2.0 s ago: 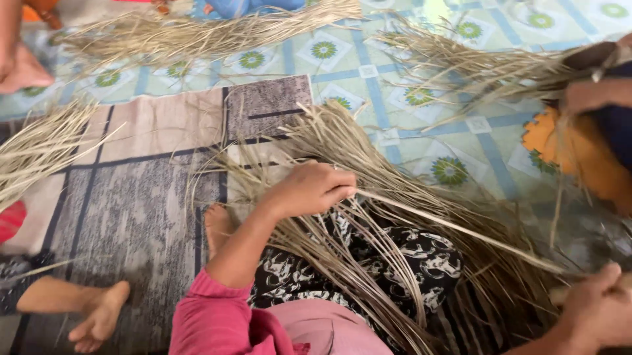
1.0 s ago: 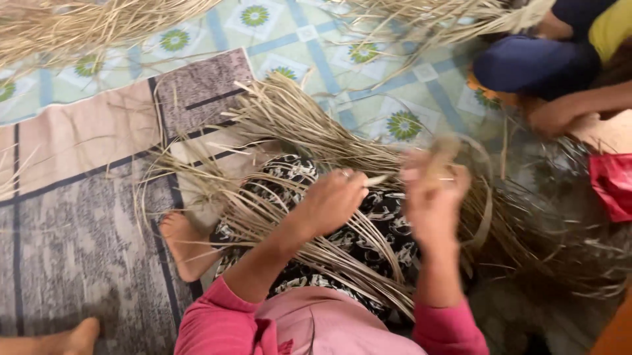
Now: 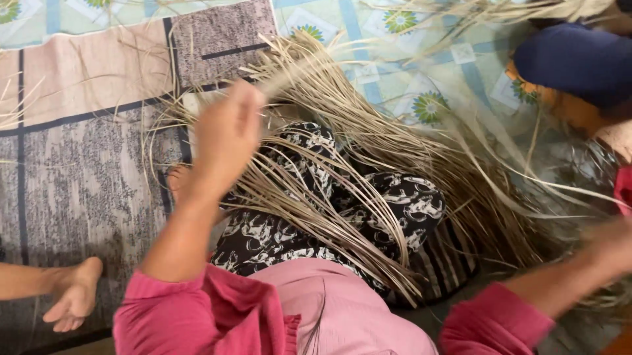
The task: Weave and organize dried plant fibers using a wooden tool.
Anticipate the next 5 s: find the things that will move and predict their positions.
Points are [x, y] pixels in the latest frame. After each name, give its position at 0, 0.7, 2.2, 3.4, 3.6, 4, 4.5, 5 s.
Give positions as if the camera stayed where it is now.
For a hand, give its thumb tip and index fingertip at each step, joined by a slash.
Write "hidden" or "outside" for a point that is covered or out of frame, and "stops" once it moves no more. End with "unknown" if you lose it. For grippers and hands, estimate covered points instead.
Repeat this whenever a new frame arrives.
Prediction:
flat wooden tool: [437, 160] [384, 165] [413, 193] [354, 195] [356, 190] [365, 181] [365, 182] [357, 145]
few pale dried fiber strips: [306, 65] [351, 151] [393, 215] hidden hidden hidden hidden hidden
left hand: [263, 97]/[266, 112] [328, 111]/[336, 121] [374, 205]/[379, 199] [329, 88]/[335, 85] [323, 88]/[328, 78] [333, 82]/[321, 76] [303, 47]/[298, 43] [274, 28]/[268, 32]
right hand: outside/[612, 202] [372, 178]/[365, 187] [407, 204]/[406, 206] [346, 195]/[330, 201] [348, 193]/[333, 198] [357, 184]/[340, 190] [360, 181]/[341, 189] [355, 148]/[335, 154]

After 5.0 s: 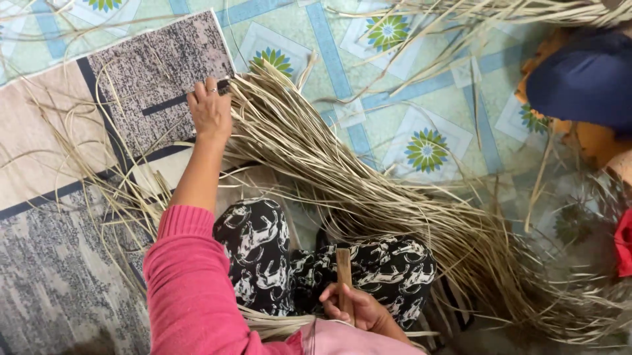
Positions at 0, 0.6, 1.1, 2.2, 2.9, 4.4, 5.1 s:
flat wooden tool: [345, 283] [342, 288] [353, 338] outside [500, 267] outside outside
pair of pale dried fiber strips: hidden [263, 146] [335, 288] [398, 334] outside [425, 337] [392, 344]
left hand: [230, 108]/[223, 113] [232, 156]/[231, 159] [312, 307]/[308, 311] outside outside outside outside
right hand: [343, 287]/[322, 298] [339, 282]/[320, 297] [349, 329]/[328, 343] outside [472, 269]/[463, 280] outside outside

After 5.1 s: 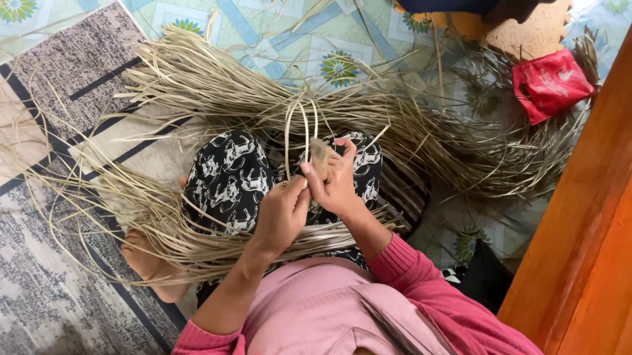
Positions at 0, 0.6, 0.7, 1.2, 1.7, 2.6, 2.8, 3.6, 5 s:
flat wooden tool: [320, 161] [435, 100] [396, 133] [330, 161] [294, 178] [312, 171] [319, 166] [508, 60] [476, 93]
pair of pale dried fiber strips: [301, 133] [317, 159] [316, 131] [298, 134] [317, 138] [337, 128] [329, 132] [384, 168] [374, 175]
left hand: [307, 191]/[309, 198] [288, 176]/[296, 173] [299, 176]/[308, 167] [299, 184]/[301, 182] [303, 201]/[302, 204] [318, 201]/[324, 190] [317, 203]/[319, 208] [314, 223]/[322, 239] [307, 226]/[311, 246]
right hand: [303, 165]/[308, 173] [411, 102]/[395, 106] [372, 127]/[355, 124] [311, 167]/[303, 168] [292, 186]/[306, 190] [302, 179]/[317, 188] [304, 174]/[319, 189] [481, 67]/[454, 79] [454, 97]/[437, 111]

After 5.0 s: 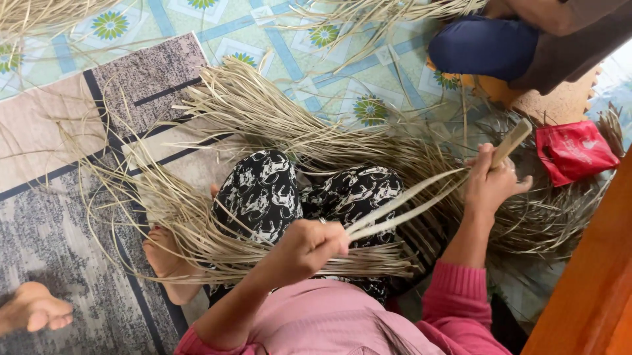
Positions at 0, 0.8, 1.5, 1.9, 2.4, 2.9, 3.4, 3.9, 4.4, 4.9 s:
flat wooden tool: [507, 146] [385, 174] [422, 247] [407, 217] [510, 168] [413, 235] [410, 175] [490, 171] [339, 205] [342, 202]
pair of pale dried fiber strips: [405, 205] [362, 214] [412, 179] [402, 169] [409, 214] [396, 177] [368, 203] [380, 183] [388, 183] [391, 183]
left hand: [340, 239]/[341, 259] [349, 240]/[340, 254] [355, 220]/[357, 230] [360, 225]/[361, 234] [358, 247]/[356, 266] [351, 224]/[352, 237] [352, 229]/[355, 243] [345, 225]/[351, 243] [338, 236]/[337, 241] [337, 236]/[334, 247]
right hand: [486, 147]/[467, 158] [366, 178]/[366, 188] [388, 227]/[367, 202] [381, 198]/[364, 216] [493, 162]/[490, 161] [399, 226]/[374, 199] [389, 171]/[386, 175] [480, 157]/[459, 155] [328, 211]/[344, 227] [329, 209]/[344, 227]

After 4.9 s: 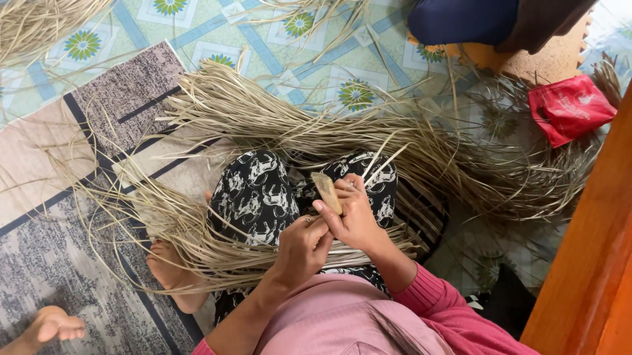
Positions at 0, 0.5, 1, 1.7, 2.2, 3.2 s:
flat wooden tool: [328, 194] [428, 138] [330, 204] [425, 129] [341, 243] [352, 164]
pair of pale dried fiber strips: [375, 168] [370, 237] [357, 173] [362, 219] [389, 170] [294, 196]
left hand: [328, 228]/[327, 240] [317, 282]/[310, 304] [331, 237]/[332, 231] [321, 277]/[309, 295] [316, 223]/[308, 240] [204, 218]/[162, 196]
right hand: [315, 203]/[334, 219] [412, 138]/[403, 157] [320, 214]/[339, 232] [409, 131]/[400, 147] [321, 229]/[314, 222] [343, 154]/[343, 178]

